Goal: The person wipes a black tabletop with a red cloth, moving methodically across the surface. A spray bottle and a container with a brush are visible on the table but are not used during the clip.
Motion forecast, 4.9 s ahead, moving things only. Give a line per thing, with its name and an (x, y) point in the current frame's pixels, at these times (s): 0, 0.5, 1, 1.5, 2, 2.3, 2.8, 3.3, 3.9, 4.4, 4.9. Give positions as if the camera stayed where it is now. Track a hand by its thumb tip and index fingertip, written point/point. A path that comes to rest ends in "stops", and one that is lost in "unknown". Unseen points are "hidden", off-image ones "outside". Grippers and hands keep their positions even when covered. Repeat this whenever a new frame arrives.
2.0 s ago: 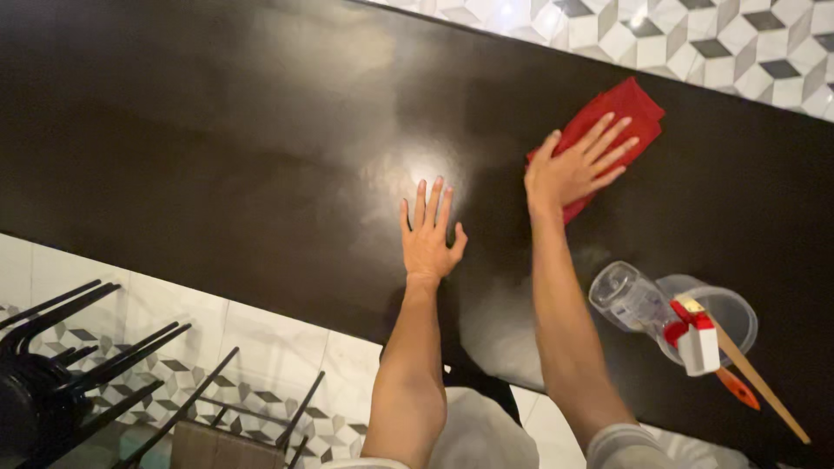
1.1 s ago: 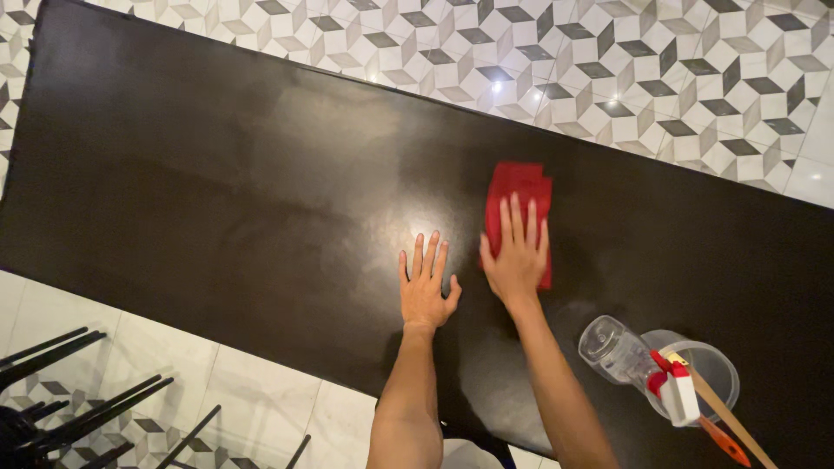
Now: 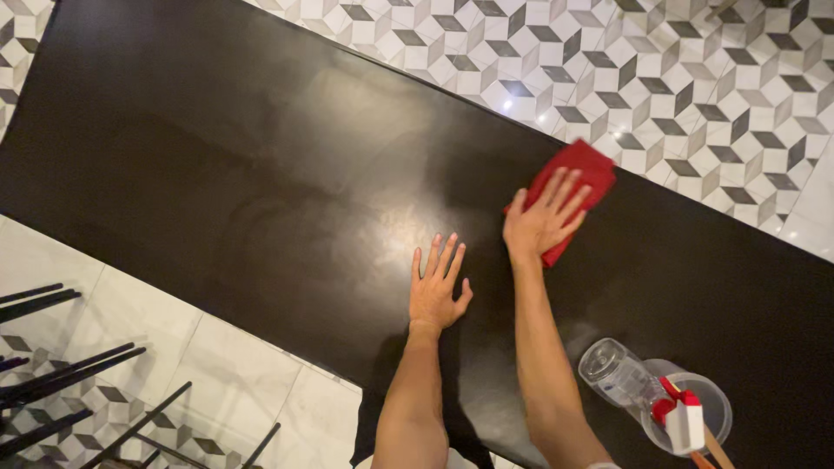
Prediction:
red cloth: (563, 198) (580, 225) (572, 232) (564, 246) (547, 246) (579, 216) (578, 238) (566, 255) (535, 234) (529, 254) (529, 233)
right hand: (524, 190)/(565, 167) (543, 210)/(589, 194) (539, 223)/(578, 203) (534, 249)/(564, 220) (514, 256)/(535, 224) (541, 203)/(581, 183) (547, 226)/(581, 206) (539, 255)/(565, 228) (505, 247)/(524, 213) (499, 257)/(516, 226) (501, 230)/(518, 203)

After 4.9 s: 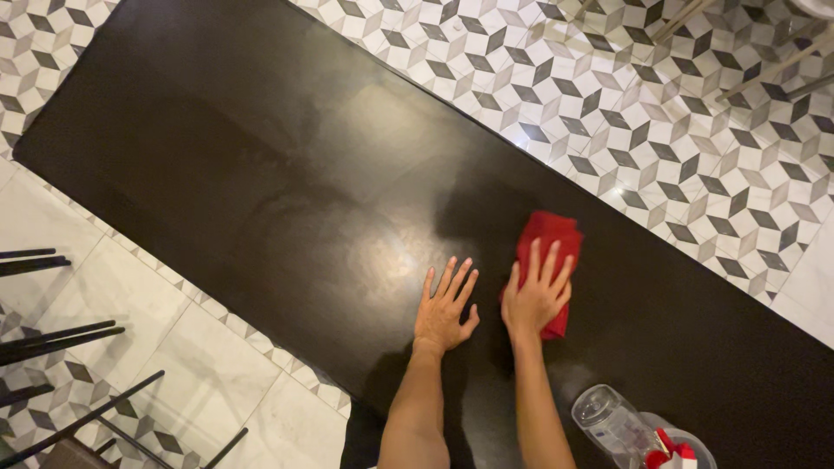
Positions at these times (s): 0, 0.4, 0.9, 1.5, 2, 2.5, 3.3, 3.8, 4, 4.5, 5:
red cloth: (543, 272) (576, 277) (590, 301) (585, 302) (570, 310) (539, 271) (526, 276) (602, 287) (549, 322) (567, 262) (600, 278)
right hand: (517, 265)/(537, 241) (553, 256)/(584, 243) (570, 284)/(599, 270) (564, 287)/(591, 272) (546, 308)/(565, 283) (512, 272)/(526, 245) (500, 279)/(508, 250) (578, 276)/(604, 259) (525, 322)/(545, 299) (539, 253)/(563, 232) (575, 260)/(606, 247)

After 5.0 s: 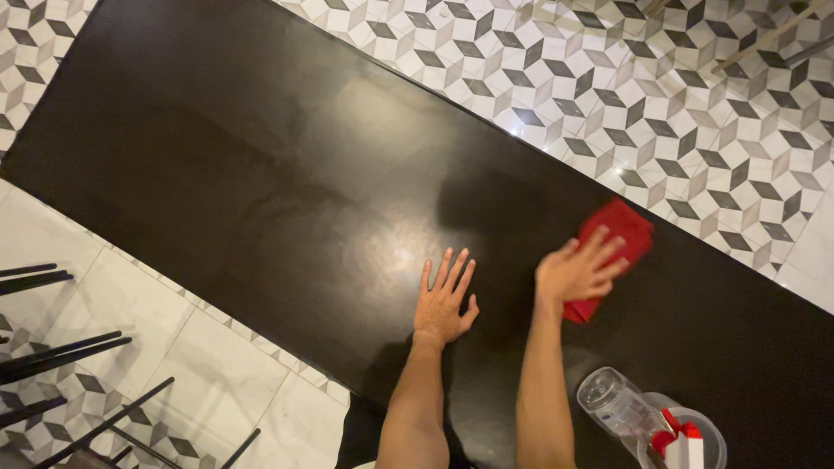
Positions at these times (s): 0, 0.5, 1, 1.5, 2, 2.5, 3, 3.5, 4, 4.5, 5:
red cloth: (601, 257) (614, 279) (581, 306) (532, 289) (533, 259) (592, 266) (582, 296) (565, 294) (533, 285) (553, 260) (589, 268)
right hand: (574, 240)/(605, 224) (589, 269)/(620, 250) (560, 306)/(578, 280) (511, 303)/(519, 271) (508, 261)/(521, 234) (567, 254)/(592, 236) (564, 296)/(585, 272) (546, 300)/(563, 271) (512, 302)/(519, 268) (528, 261)/(545, 233) (563, 261)/(592, 239)

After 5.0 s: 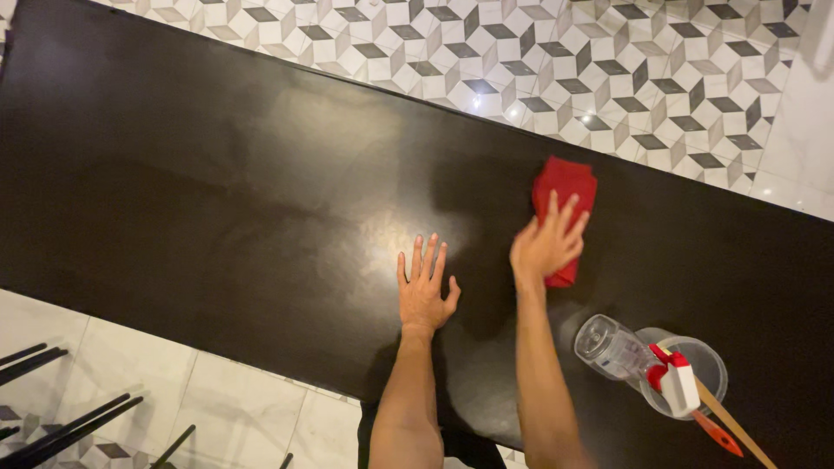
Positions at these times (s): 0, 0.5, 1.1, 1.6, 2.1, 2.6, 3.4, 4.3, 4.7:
red cloth: (560, 220) (544, 263) (550, 188) (548, 261) (513, 249) (525, 232) (533, 232) (538, 226) (540, 170)
left hand: (450, 281)/(444, 244) (451, 280)/(443, 243) (451, 280)/(443, 243) (451, 278)/(442, 240) (450, 281)/(443, 242) (452, 279)/(443, 242) (455, 277)/(447, 243) (561, 273)/(557, 228) (573, 208)/(584, 170)
right hand: (534, 218)/(557, 190) (525, 281)/(530, 246) (531, 199)/(538, 163) (533, 268)/(544, 238) (501, 266)/(498, 232) (504, 250)/(520, 220) (518, 306)/(561, 281) stops

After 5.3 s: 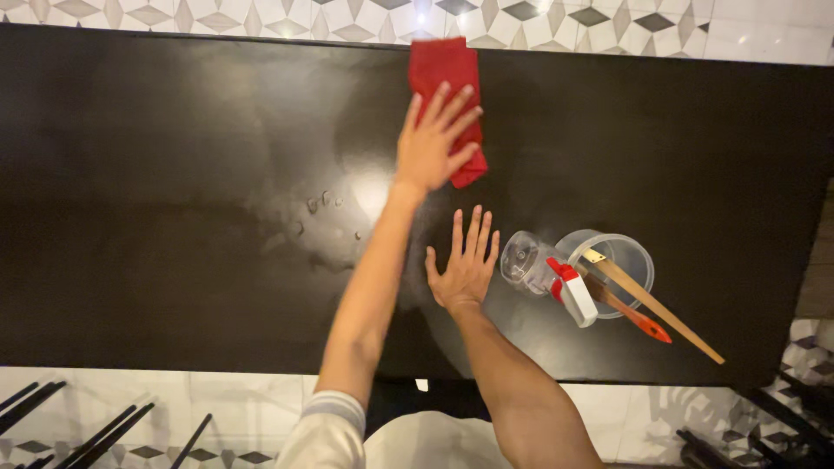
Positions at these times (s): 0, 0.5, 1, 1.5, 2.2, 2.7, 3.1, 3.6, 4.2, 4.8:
red cloth: (447, 111) (421, 152) (414, 161) (392, 133) (395, 167) (422, 161) (404, 106) (424, 121) (428, 127) (399, 164)
left hand: (473, 149)/(477, 109) (455, 177)/(449, 144) (449, 187)/(440, 152) (434, 155)/(420, 119) (437, 187)/(421, 154) (452, 192)/(444, 155) (433, 138)/(427, 99) (454, 153)/(452, 115) (461, 156)/(460, 120) (439, 189)/(431, 156)

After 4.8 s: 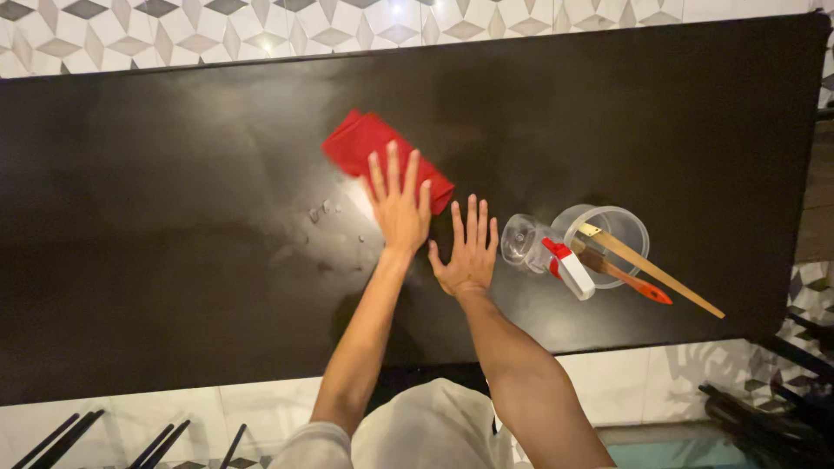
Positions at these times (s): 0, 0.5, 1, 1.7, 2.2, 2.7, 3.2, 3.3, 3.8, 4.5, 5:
red cloth: (387, 164) (376, 154) (356, 142) (373, 154) (406, 152) (401, 120) (394, 104) (417, 111) (396, 117) (412, 118) (332, 136)
left hand: (429, 183)/(416, 151) (416, 174)/(398, 144) (396, 152)/(372, 127) (404, 180)/(394, 151) (430, 192)/(433, 159) (438, 154)/(429, 121) (437, 123)/(422, 92) (452, 147)/(446, 114) (440, 137)/(427, 109) (445, 159)/(441, 128) (378, 156)/(358, 134)

